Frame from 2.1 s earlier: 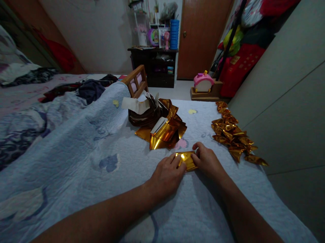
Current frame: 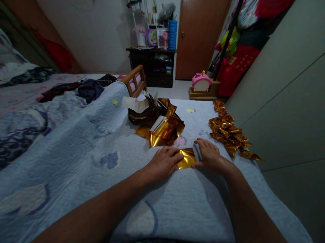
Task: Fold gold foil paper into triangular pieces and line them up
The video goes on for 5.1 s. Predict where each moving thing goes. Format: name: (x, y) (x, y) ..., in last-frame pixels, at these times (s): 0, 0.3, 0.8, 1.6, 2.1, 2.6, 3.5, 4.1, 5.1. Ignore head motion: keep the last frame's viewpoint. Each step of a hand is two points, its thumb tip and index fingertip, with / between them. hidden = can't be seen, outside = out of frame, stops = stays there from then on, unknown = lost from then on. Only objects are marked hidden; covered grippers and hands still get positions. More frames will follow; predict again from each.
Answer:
left hand: (179, 166)/(185, 159) (179, 166)/(185, 159) (183, 169)/(186, 167) (181, 163)/(180, 164) (179, 160)/(177, 163) (179, 159)/(176, 162) (178, 159)/(176, 162) (177, 158)/(175, 161) (182, 165)/(179, 166)
right hand: (193, 165)/(193, 143) (199, 163)/(193, 143) (187, 163)/(187, 162) (191, 163)/(189, 164) (189, 157)/(190, 162) (190, 156)/(191, 161) (190, 158)/(191, 161) (190, 157)/(191, 161) (193, 157)/(189, 159)

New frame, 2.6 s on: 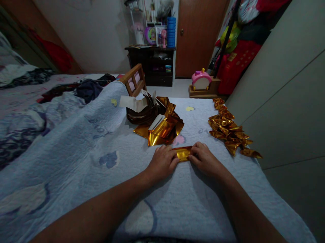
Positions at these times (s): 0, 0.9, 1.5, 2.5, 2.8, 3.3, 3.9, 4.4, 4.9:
left hand: (178, 158)/(176, 161) (177, 157)/(175, 160) (177, 157)/(174, 160) (182, 163)/(179, 165) (181, 167)/(182, 164) (178, 168)/(179, 167) (172, 172)/(176, 169) (171, 171)/(176, 166) (172, 171)/(177, 165)
right hand: (190, 155)/(191, 159) (189, 156)/(190, 159) (190, 156)/(190, 159) (192, 155)/(189, 158) (185, 156)/(188, 156) (190, 156)/(190, 149) (195, 156)/(190, 145) (197, 155)/(193, 146) (184, 157)/(187, 140)

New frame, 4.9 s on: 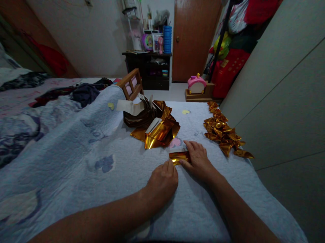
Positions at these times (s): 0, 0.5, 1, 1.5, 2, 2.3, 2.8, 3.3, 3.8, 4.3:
gold foil paper sheet: (179, 157) (178, 158) (179, 157) (179, 156) (180, 151) (179, 150) (179, 149) (179, 151) (179, 150) (177, 149)
left hand: (169, 173)/(174, 168) (168, 173)/(173, 172) (175, 165)/(173, 166) (175, 165)/(174, 164) (173, 161)/(173, 154) (173, 158)/(171, 144) (175, 153)/(171, 154) (175, 153)/(167, 137) (178, 157)/(177, 155) (178, 156)/(176, 149)
right hand: (181, 159)/(183, 142) (181, 160)/(181, 148) (182, 160)/(182, 151) (184, 155)/(183, 153) (188, 150)/(186, 152) (186, 150)/(185, 151) (184, 154)/(183, 148) (181, 159)/(179, 146) (180, 158)/(178, 154) (178, 155)/(176, 154)

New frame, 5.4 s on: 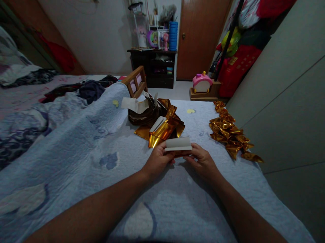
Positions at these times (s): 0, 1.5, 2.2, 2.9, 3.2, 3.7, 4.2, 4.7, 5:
gold foil paper sheet: (178, 146) (180, 146) (182, 147) (183, 150) (183, 160) (181, 165) (190, 163) (186, 164) (183, 162)
left hand: (180, 152)/(179, 145) (181, 156)/(181, 149) (181, 157)/(174, 140) (179, 153)/(174, 155) (179, 152)/(174, 153) (183, 160)/(187, 155) (184, 165)/(184, 150) (183, 161)/(180, 145) (181, 157)/(176, 141)
right hand: (185, 157)/(180, 155) (188, 153)/(190, 157) (189, 155)/(189, 154) (192, 152)/(192, 144) (189, 153)/(191, 154) (185, 158)/(186, 150) (181, 164)/(182, 147) (192, 149)/(190, 154) (192, 152)/(191, 153)

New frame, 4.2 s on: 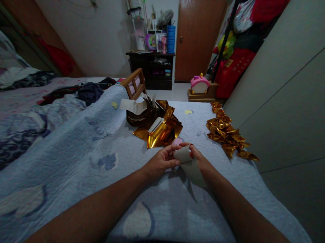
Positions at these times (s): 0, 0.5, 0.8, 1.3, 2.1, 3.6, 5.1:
gold foil paper sheet: (187, 162) (184, 163) (181, 161) (181, 162) (181, 161) (181, 162) (181, 157)
left hand: (181, 164)/(182, 150) (180, 160)/(177, 145) (179, 156)/(174, 141) (173, 157)/(181, 149) (173, 157)/(181, 152) (179, 163)/(181, 161) (182, 167)/(181, 160)
right hand: (178, 163)/(180, 147) (189, 149)/(187, 154) (189, 152)/(189, 153) (187, 154)/(186, 143) (187, 154)/(184, 145) (187, 174)/(180, 163) (186, 162)/(182, 162)

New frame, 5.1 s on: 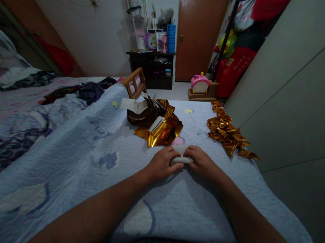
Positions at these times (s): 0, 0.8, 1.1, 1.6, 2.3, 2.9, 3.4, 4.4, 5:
left hand: (183, 166)/(182, 159) (177, 155)/(178, 158) (177, 155)/(175, 161) (176, 157)/(174, 160) (175, 157)/(174, 159) (174, 157)/(175, 158) (173, 156)/(174, 157) (172, 156)/(174, 157) (176, 158)/(174, 160)
right hand: (186, 161)/(183, 161) (185, 155)/(185, 162) stops

